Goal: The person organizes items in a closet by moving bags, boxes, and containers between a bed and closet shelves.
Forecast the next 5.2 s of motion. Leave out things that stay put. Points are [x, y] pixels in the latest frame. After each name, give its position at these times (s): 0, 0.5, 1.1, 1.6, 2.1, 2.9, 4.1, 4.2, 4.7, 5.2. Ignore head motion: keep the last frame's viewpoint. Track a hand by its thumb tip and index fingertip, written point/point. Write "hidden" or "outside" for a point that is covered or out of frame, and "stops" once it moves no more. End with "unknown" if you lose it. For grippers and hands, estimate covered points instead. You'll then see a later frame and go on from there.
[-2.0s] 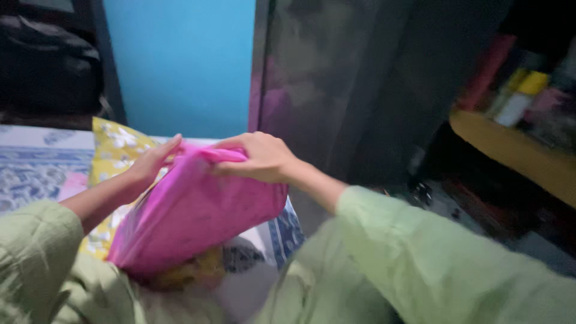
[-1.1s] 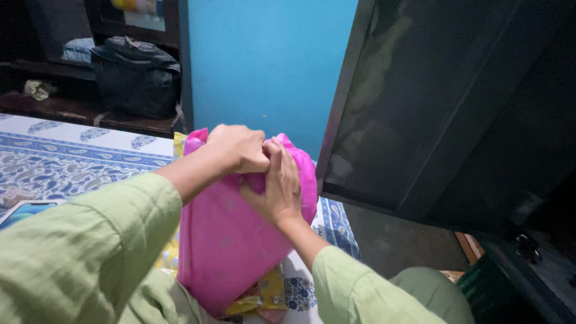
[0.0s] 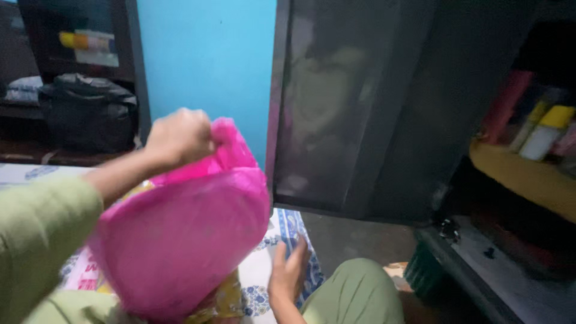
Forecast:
bright pink plastic bag: [184, 232] [232, 277] [103, 231] [112, 240] [131, 240] [307, 174] outside hidden hidden hidden
left hand: [228, 143]/[208, 142] [235, 162]/[209, 163] [119, 156]/[144, 174] [105, 203]/[115, 219] [91, 217]/[101, 234] [243, 130]/[247, 149] outside outside outside [435, 203]/[442, 186]
right hand: [281, 241]/[301, 230] [260, 223]/[258, 221] [177, 178]/[207, 181] [167, 209]/[194, 190] [224, 223]/[207, 230] [393, 151]/[370, 167] outside outside outside [466, 185]/[458, 173]

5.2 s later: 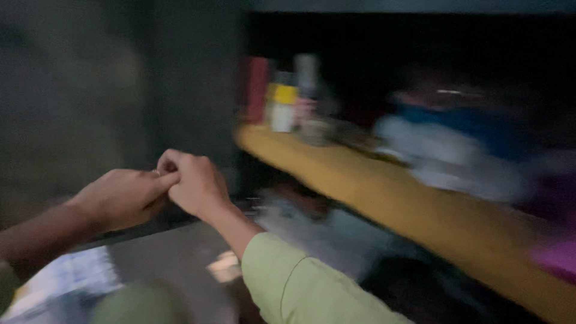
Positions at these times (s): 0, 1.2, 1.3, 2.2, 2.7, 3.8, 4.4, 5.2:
yellow floral plastic bag: hidden outside outside outside outside outside [310, 154] [481, 168]
left hand: [162, 198]/[172, 178] outside outside outside unknown
right hand: [170, 177]/[162, 167] outside outside outside outside outside outside [530, 138]/[569, 98]

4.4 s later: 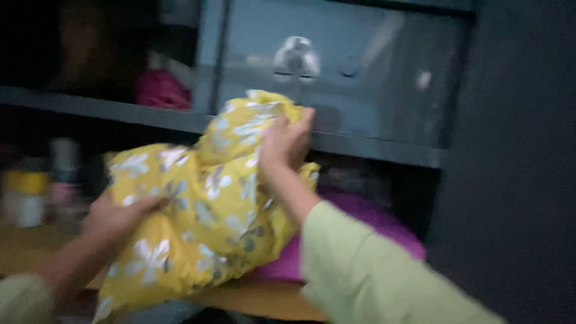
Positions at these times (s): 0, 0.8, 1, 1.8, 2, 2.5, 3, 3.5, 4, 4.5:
yellow floral plastic bag: [207, 207] [316, 208] [324, 205] [318, 206] [328, 209] stops
left hand: [158, 201]/[140, 191] [291, 201]/[280, 182] [285, 202]/[277, 183] [226, 227]/[228, 216] [169, 222]/[171, 214] unknown
right hand: [281, 116]/[297, 111] [337, 189]/[347, 167] [287, 201]/[298, 180] [265, 219]/[275, 202] [163, 217]/[170, 203] unknown

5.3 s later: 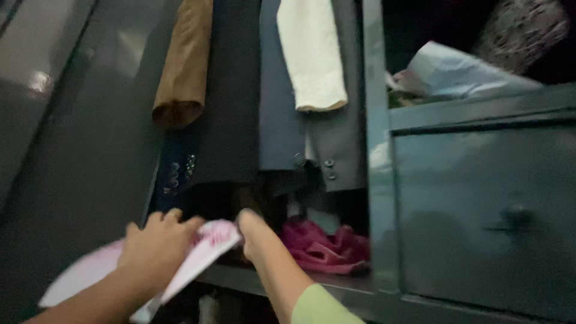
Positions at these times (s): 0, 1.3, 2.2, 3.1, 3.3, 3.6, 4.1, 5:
pale pink bag with red lettering: [148, 265] [345, 156] [388, 166] hidden hidden hidden hidden hidden
left hand: [191, 251]/[205, 221] [361, 164]/[354, 162] [290, 253]/[293, 234] unknown
right hand: [229, 213]/[226, 222] [359, 160]/[365, 157] [360, 190]/[360, 180] unknown

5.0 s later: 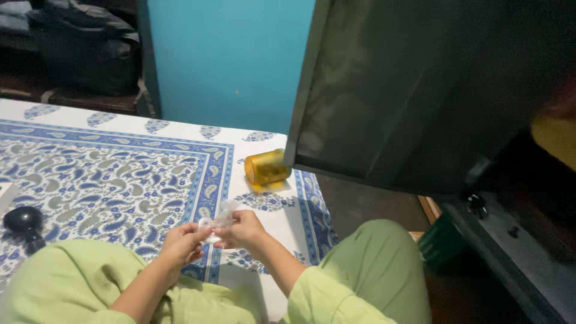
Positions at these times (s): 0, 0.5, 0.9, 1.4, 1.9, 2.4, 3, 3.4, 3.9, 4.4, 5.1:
amber jar with green lid: [267, 167] [267, 167] [267, 167] [271, 169] [233, 198] [269, 214] [348, 196] [295, 203] [133, 184] [49, 183] [43, 187]
bundled white cable: [216, 225] [210, 212] [208, 222] [208, 222] [208, 222] [208, 222] [208, 222] [208, 222] [208, 222] [208, 222] hidden
left hand: [211, 231]/[204, 237] [220, 217]/[175, 201] [269, 190]/[232, 160] [261, 189]/[256, 154] [243, 223]/[215, 201] [266, 245]/[253, 220] [346, 184]/[337, 180] [300, 213]/[265, 165] [162, 192]/[111, 162] [95, 199]/[20, 184] [70, 244]/[72, 240]
right hand: [215, 230]/[217, 224] [275, 212]/[277, 201] [274, 209]/[278, 201] [259, 214]/[258, 207] [263, 227]/[282, 196] [264, 252]/[291, 196] [331, 204]/[365, 176] [300, 233]/[313, 188] [187, 227]/[184, 192] [149, 256]/[143, 232] [231, 231]/[222, 219]

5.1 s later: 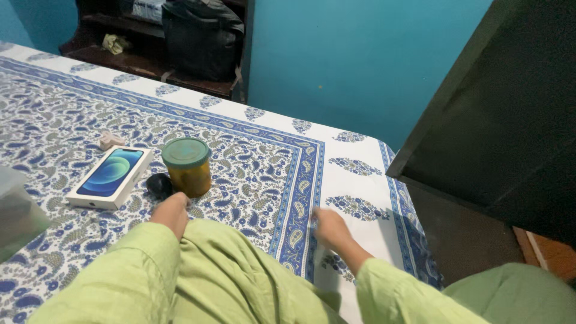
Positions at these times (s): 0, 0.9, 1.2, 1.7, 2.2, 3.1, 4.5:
left hand: [182, 209]/[183, 206] [209, 167]/[198, 142] [336, 172]/[340, 134] outside unknown
right hand: [319, 229]/[310, 215] [227, 227]/[227, 201] [354, 202]/[349, 170] outside unknown

